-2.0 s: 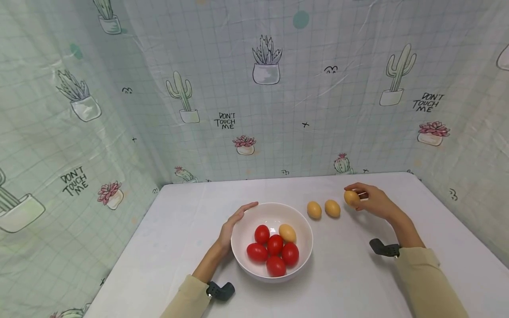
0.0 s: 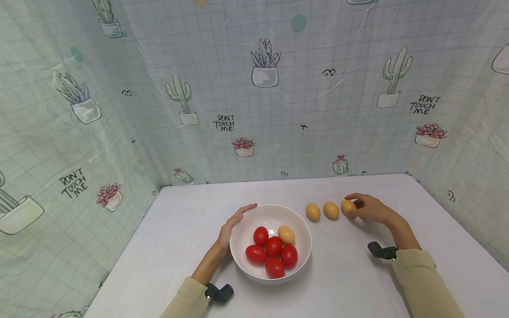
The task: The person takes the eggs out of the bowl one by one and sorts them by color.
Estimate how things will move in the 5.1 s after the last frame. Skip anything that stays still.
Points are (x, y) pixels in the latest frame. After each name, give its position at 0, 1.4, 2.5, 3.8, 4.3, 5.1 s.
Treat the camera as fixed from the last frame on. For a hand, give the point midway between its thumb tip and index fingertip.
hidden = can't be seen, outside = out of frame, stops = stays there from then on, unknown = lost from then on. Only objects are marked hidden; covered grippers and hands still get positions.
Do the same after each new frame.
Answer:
right hand: (346, 208) (350, 205) (346, 191) (293, 209) (282, 220) (271, 225)

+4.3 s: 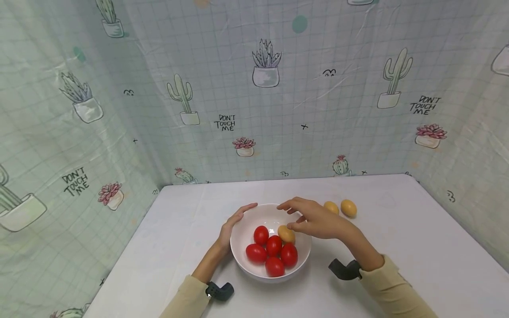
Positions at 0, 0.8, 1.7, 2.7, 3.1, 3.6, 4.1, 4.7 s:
yellow egg: (286, 234) (286, 234) (286, 234) (281, 233) (280, 229) (284, 221) (289, 217) (305, 209)
right hand: (282, 220) (271, 225) (274, 237) (279, 242) (277, 235) (280, 226) (286, 221) (300, 213)

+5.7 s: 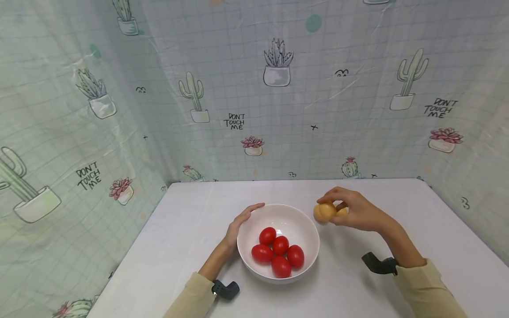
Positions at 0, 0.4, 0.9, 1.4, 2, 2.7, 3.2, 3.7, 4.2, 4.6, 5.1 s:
yellow egg: (327, 211) (326, 214) (327, 216) (327, 219) (329, 222) (330, 225) (332, 235) (333, 237) stops
right hand: (322, 212) (323, 214) (322, 217) (322, 221) (325, 224) (325, 227) (328, 238) (329, 240) (328, 233) (323, 218) (312, 213)

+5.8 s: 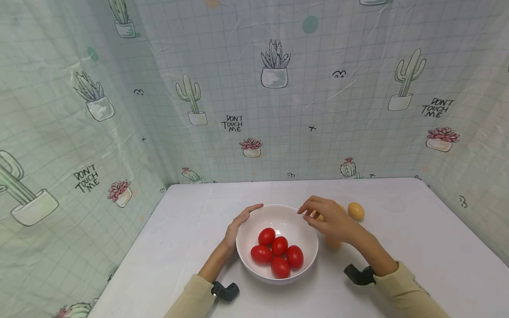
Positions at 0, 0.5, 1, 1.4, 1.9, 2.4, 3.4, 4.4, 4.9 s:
red egg: (279, 246) (279, 246) (279, 246) (279, 246) (279, 246) (279, 249) (286, 237) (300, 228) (302, 227)
right hand: (301, 218) (297, 221) (285, 232) (271, 245) (271, 251) (275, 255) (282, 245) (295, 234) (297, 233)

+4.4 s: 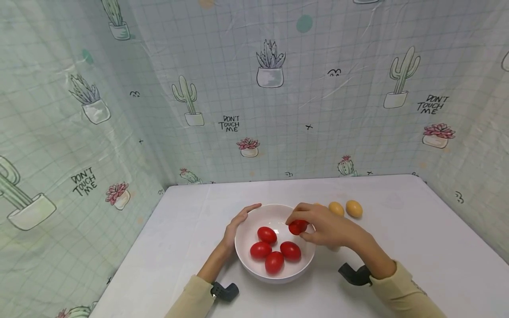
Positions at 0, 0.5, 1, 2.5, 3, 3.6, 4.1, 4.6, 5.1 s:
red egg: (297, 226) (299, 225) (305, 220) (362, 201) (374, 202) (387, 211) (388, 227) (382, 234) (381, 233)
right hand: (292, 232) (294, 231) (300, 226) (356, 203) (368, 202) (381, 209) (381, 223) (376, 227) (376, 224)

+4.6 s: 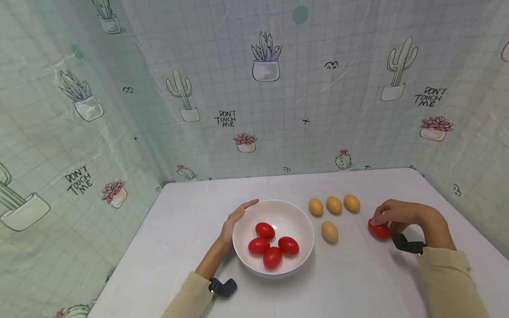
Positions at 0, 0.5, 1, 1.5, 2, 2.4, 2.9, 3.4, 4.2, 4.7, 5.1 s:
yellow egg: (329, 231) (329, 231) (329, 231) (328, 231) (359, 199) (374, 195) (372, 199) stops
right hand: (373, 221) (374, 219) (339, 215) (325, 233) (353, 201) (371, 195) (369, 198) (369, 196) (330, 190) (275, 211) (260, 226)

